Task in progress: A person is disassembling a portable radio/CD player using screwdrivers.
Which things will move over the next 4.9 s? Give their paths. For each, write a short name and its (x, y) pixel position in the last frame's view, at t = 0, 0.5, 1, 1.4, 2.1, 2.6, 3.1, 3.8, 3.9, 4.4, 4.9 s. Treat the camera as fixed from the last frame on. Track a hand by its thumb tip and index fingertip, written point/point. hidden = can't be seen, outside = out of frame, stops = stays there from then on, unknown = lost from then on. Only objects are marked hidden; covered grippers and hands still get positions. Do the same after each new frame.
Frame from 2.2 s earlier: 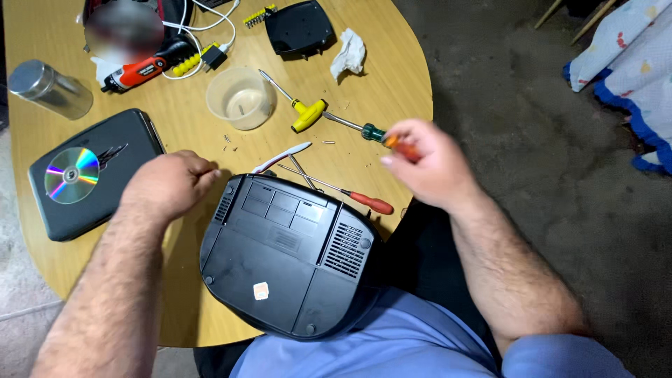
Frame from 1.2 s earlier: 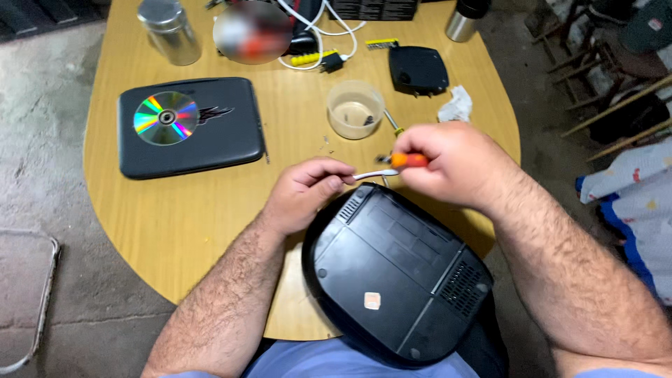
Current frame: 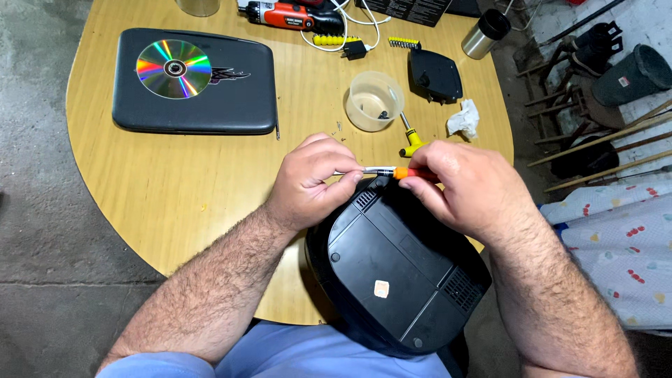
black portable radio/CD player: (397, 268) (397, 268) (397, 268) (397, 268) (397, 268) (395, 265) (411, 283) (401, 291) (401, 292) (400, 301) (401, 304)
short orange bit screwdriver: (405, 173) (402, 183) (409, 186) (406, 195) (408, 208) (417, 186) (417, 219) (396, 225) (397, 224) (397, 243) (399, 246)
small metal screwdriver bit: (363, 170) (366, 183) (370, 184) hidden hidden (334, 154) stops
left hand: (362, 169)/(363, 176) (370, 179)/(366, 188) (369, 183)/(369, 186) (372, 191)/(368, 199) (375, 209)/(366, 209) (371, 190)/(376, 181) (372, 231)/(396, 189) (368, 237)/(395, 198) (369, 237)/(395, 199) (375, 247)/(398, 209) (379, 248)/(401, 210)
right hand: (404, 182)/(411, 166) (403, 187)/(407, 176) (408, 191)/(412, 181) (406, 199)/(410, 189) (401, 220)/(405, 204) (427, 186)/(438, 168) (427, 228)/(434, 205) (421, 227)/(408, 204) (427, 225)/(409, 198) (420, 255)/(423, 228) (424, 250)/(420, 229)

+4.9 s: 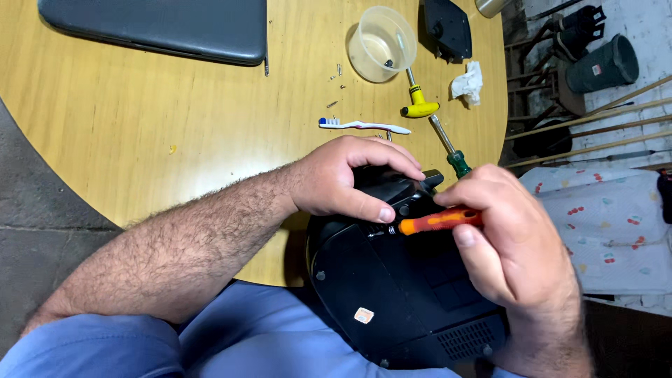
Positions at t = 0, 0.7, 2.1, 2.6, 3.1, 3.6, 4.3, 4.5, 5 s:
black portable radio/CD player: (405, 277) (402, 276) (428, 262) (419, 267) (396, 264) (388, 259) (378, 256) (375, 256) (369, 263)
short orange bit screwdriver: (430, 222) (431, 221) (428, 179) (425, 184) stops
long red-handled screwdriver: hidden hidden (424, 202) (451, 203) (632, 178) (548, 157) (519, 158) (520, 163) (521, 189)
left hand: (391, 219)/(420, 178) (390, 220)/(415, 179) (362, 209)/(395, 164) (357, 230)/(418, 165) (358, 208)/(414, 157) (364, 186)/(409, 156) (364, 189)/(407, 157) (362, 192)/(406, 160) (358, 208)/(403, 171)
right hand: (453, 226)/(444, 202) (464, 226)/(457, 203) (445, 201)/(445, 193) (459, 211)/(464, 204) outside (644, 137)/(618, 117) (604, 144)/(567, 112) (604, 149)/(570, 131) (606, 185)/(578, 159)

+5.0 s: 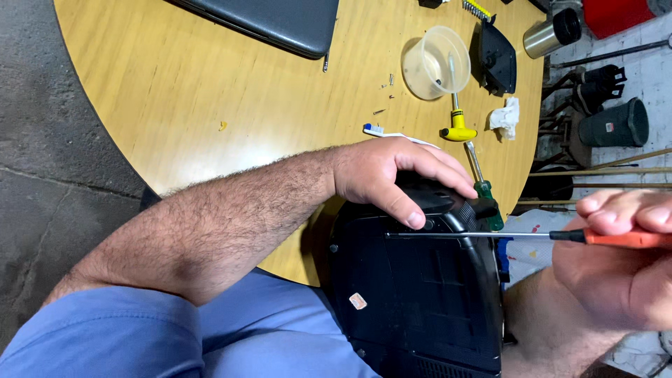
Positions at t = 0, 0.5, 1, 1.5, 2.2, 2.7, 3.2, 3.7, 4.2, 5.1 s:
black portable radio/CD player: (416, 281) (416, 281) (414, 280) (414, 279) (411, 280) (423, 286) (469, 297) (421, 306) (412, 328) (379, 324)
long red-handled screwdriver: (586, 236) (593, 237) (587, 238) (590, 239) (586, 245) (601, 244) (621, 217) (506, 198) (496, 194) (496, 194)
left hand: (420, 224)/(469, 195) (424, 220)/(470, 193) (420, 222)/(467, 194) (422, 220)/(469, 192) (419, 223)/(468, 195) (409, 229)/(469, 189) (418, 268)/(478, 183) (351, 338)/(395, 229) (340, 349)/(390, 263) (236, 224)/(258, 205)
right hand: outside/(648, 217) outside/(642, 214) outside/(644, 219) outside/(656, 220) outside/(644, 228) outside (635, 232)/(657, 255) (516, 216)/(518, 214) (533, 250)/(549, 243) outside/(521, 316)

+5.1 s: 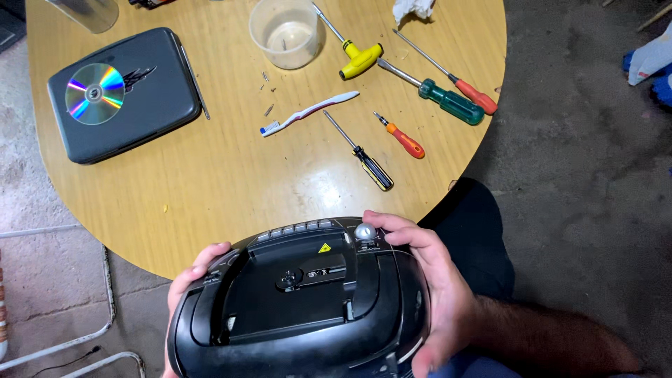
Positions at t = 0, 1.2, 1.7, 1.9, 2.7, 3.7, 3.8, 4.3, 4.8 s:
black portable radio/CD player: (299, 302) (279, 254) (280, 250) (280, 249) (275, 247) (280, 250) stops
left hand: (198, 270)/(222, 247) (174, 318)/(183, 236) (171, 281)/(188, 222) (192, 267)/(202, 203) (191, 335)/(188, 212) (207, 279)/(199, 237) (204, 279)/(200, 237) (191, 290)/(188, 220) (192, 297)/(189, 223)
right hand: (431, 374)/(389, 239) (380, 300)/(365, 187) (383, 289)/(350, 192) (368, 259)/(354, 170) (384, 299)/(355, 179) (353, 198)/(351, 189) (355, 198)/(345, 189) (382, 232)/(368, 176) (386, 271)/(363, 175)

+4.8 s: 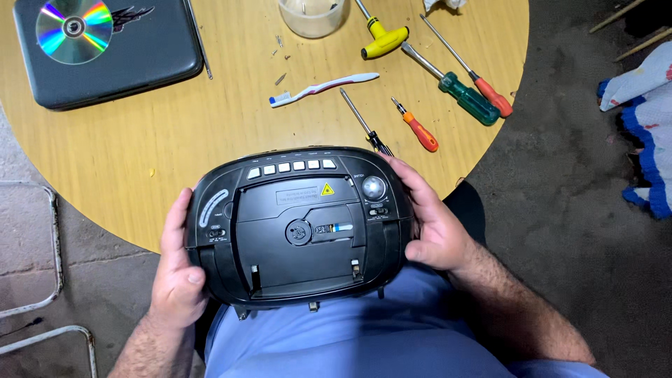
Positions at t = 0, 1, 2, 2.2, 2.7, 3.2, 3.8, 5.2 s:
black portable radio/CD player: (300, 229) (298, 259) (291, 288) (280, 280) (242, 306) (236, 302) (232, 299) (230, 287)
clear plastic tub: (313, 14) (313, 14) (313, 14) (313, 14) (313, 14) (313, 14) (313, 14) outside
left hand: (195, 275)/(188, 193) (203, 314)/(183, 209) (344, 269)/(383, 188) (328, 256)/(363, 195) (289, 288)/(331, 207) (279, 277)/(324, 200) (277, 267)/(322, 197) (272, 264)/(315, 193)
right hand: (413, 263)/(390, 162) (420, 300)/(395, 170) (379, 277)/(361, 169) (362, 264)/(343, 166) (306, 69)/(298, 57) (311, 64)/(294, 59) (318, 68)/(315, 66) (334, 7)/(335, 6)

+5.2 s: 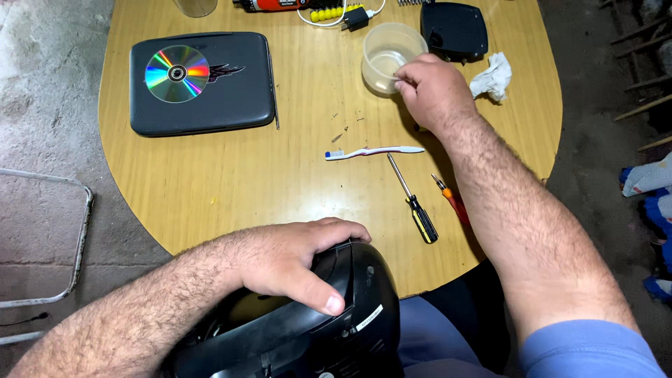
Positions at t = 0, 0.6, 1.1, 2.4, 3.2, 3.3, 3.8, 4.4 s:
black portable radio/CD player: (289, 320) (289, 315) (290, 321) outside outside outside outside outside
white toothbrush: (374, 151) (368, 168) (374, 171) stops
small silver screw: hidden (365, 148) hidden (487, 370) (432, 322) (430, 322) (424, 319) hidden
left hand: (336, 307)/(367, 244) (333, 298)/(366, 240) (336, 304)/(365, 239) outside/(427, 294) (401, 367)/(423, 290) (402, 370)/(425, 294) (393, 361)/(419, 290) outside/(414, 283)
right hand: (398, 86)/(398, 85) (382, 174)/(379, 167) (369, 152)/(364, 149) (495, 376)/(490, 371) (435, 324)/(440, 325) (433, 324)/(437, 324) (427, 320)/(430, 322) (454, 306)/(445, 300)

